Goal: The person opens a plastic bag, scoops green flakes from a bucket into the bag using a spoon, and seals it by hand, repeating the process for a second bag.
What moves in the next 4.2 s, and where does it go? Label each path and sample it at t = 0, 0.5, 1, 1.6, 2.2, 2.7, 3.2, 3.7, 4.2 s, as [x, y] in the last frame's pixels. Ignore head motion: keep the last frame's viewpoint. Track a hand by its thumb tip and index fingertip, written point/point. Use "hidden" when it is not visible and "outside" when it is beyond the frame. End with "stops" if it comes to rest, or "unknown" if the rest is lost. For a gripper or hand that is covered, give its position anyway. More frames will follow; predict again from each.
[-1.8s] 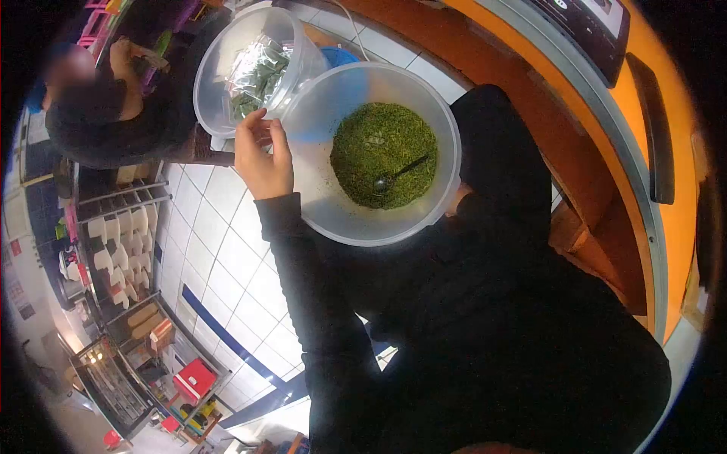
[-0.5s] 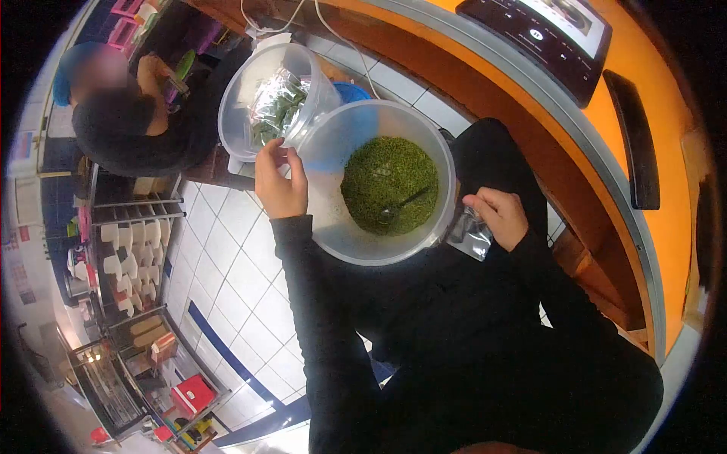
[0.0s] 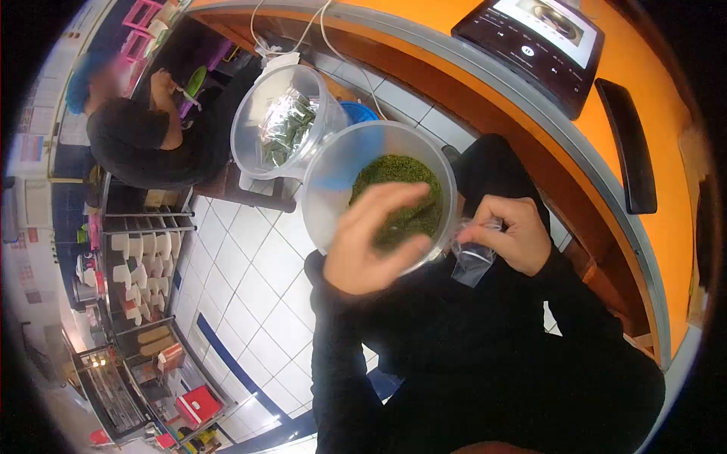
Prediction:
small clear zip bag: [474, 259] [463, 284] [435, 285] [412, 295] [412, 243] [409, 226] [343, 203] [338, 209] [338, 207]
left hand: [424, 235]/[420, 189] [440, 284]/[433, 265] [430, 270]/[413, 260] [429, 248]/[425, 250] [420, 254]/[412, 215] [424, 252]/[407, 225] [358, 202]/[339, 198] stops
right hand: [463, 235]/[473, 231] [443, 272]/[444, 246] [444, 263]/[448, 251] [452, 299]/[428, 291] [403, 236]/[418, 265] [386, 258]/[413, 253] [375, 182]/[375, 174] [423, 208]/[418, 199] [406, 201]/[405, 193]

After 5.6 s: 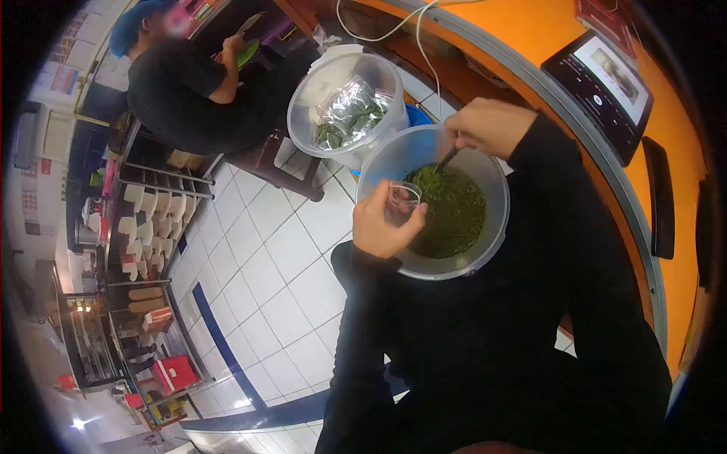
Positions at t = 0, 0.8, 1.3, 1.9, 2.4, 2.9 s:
small clear zip bag: [402, 201] [402, 207] [397, 207] [420, 193] [422, 200] [424, 198]
dark spoon: [443, 162] [425, 183] hidden hidden hidden hidden
left hand: [424, 204]/[402, 194] [421, 204]/[400, 195] [420, 203]/[397, 188] [413, 194]/[410, 184] stops
right hand: [462, 145]/[461, 141] [453, 172]/[442, 162] [446, 195]/[437, 173] [438, 188]/[436, 182] [434, 197]/[433, 190] [427, 198]/[427, 190]

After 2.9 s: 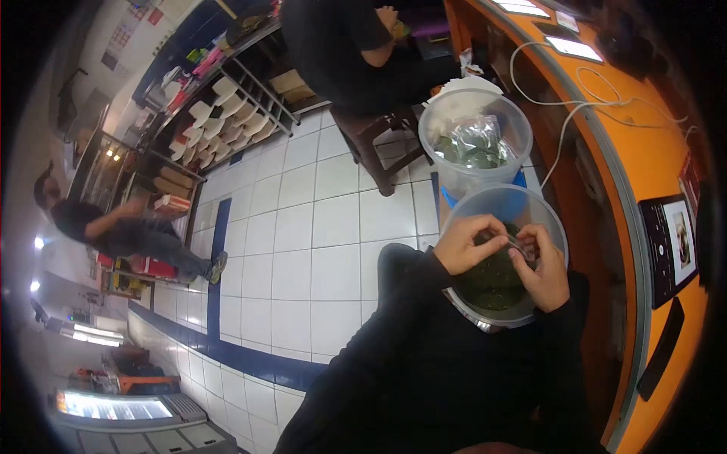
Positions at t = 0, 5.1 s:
left hand: [504, 239]/[502, 234] [488, 195]/[485, 181]
right hand: [515, 248]/[518, 243] [497, 313]/[501, 307]

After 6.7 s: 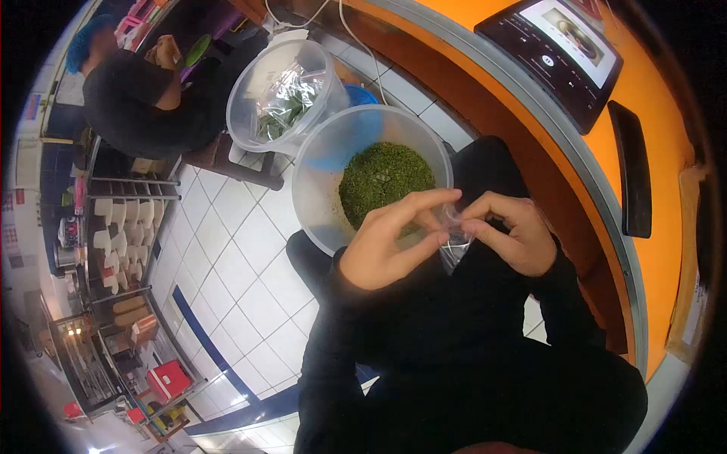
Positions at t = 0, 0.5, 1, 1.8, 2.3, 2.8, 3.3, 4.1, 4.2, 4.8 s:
small clear zip bag: [454, 242] [457, 251] [466, 267] [419, 287] [416, 235] [407, 232] [394, 229] [352, 199] [336, 188] [322, 191]
left hand: [447, 239]/[454, 196] [450, 251]/[452, 218] [446, 271]/[435, 257] [436, 244]/[433, 247] [424, 261]/[422, 215] [425, 241]/[409, 211] [414, 238]/[397, 204] [369, 201]/[345, 189] [353, 190]/[330, 181] [342, 184]/[320, 185]
right hand: [464, 225]/[469, 223] [457, 232]/[457, 222] [460, 242]/[457, 236] [442, 298]/[422, 294] [417, 244]/[407, 247] [399, 238]/[405, 244] [386, 239]/[403, 234] [388, 163]/[387, 166] [378, 171]/[380, 161] [403, 193]/[408, 189]

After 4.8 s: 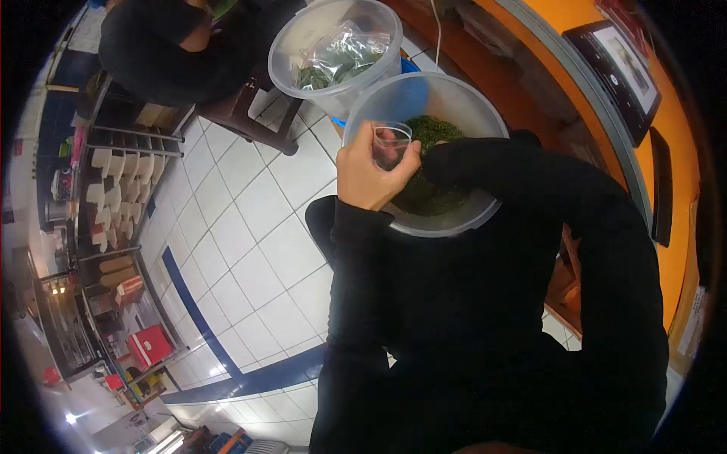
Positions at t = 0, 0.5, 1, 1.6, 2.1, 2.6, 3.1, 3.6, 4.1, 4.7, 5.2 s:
small clear zip bag: [390, 145] [391, 146] [389, 150] [402, 150] [372, 149] [409, 156] [422, 159] [419, 152] [427, 155] [421, 148] [430, 155]
dark spoon: hidden hidden [434, 139] [400, 140] [451, 109] [446, 153] [441, 188] stops
left hand: [414, 143]/[387, 139] [415, 146]/[391, 135] [414, 145]/[390, 136] [421, 151]/[393, 139] [400, 135]/[372, 128] [430, 158]/[404, 142] [406, 146]/[400, 137] [397, 148]/[389, 145] [409, 157]/[402, 150] [402, 154]/[395, 148] [404, 151]/[397, 148]
right hand: [430, 173]/[435, 170] [390, 154]/[397, 150] [449, 136]/[442, 129] [435, 126]/[425, 116] [501, 100]/[499, 89] [435, 159]/[433, 148] [443, 147]/[445, 141] [438, 146]/[439, 143] [421, 151]/[421, 142] [425, 148]/[430, 146] [446, 150]/[450, 150]

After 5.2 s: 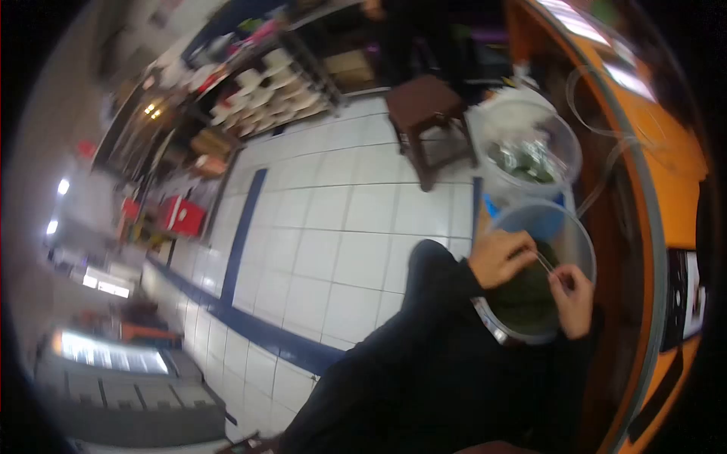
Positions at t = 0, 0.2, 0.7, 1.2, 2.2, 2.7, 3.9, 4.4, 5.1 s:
small clear zip bag: [542, 270] [538, 268] [524, 120] [545, 169] [545, 169] [545, 169] hidden hidden hidden
left hand: [532, 255]/[528, 250] [532, 250]/[529, 246] [514, 99]/[503, 98] [535, 199]/[534, 186] [537, 201]/[536, 188] [536, 200]/[536, 187] [568, 353]/[590, 338] [559, 351]/[570, 329] [567, 355]/[557, 349]
right hand: [553, 274]/[555, 276] [555, 276]/[556, 277] [590, 323]/[586, 324] [510, 321]/[518, 313] [504, 319]/[511, 315] [518, 326]/[523, 319] [580, 347]/[577, 352] [581, 350]/[587, 333] [577, 352]/[571, 349]

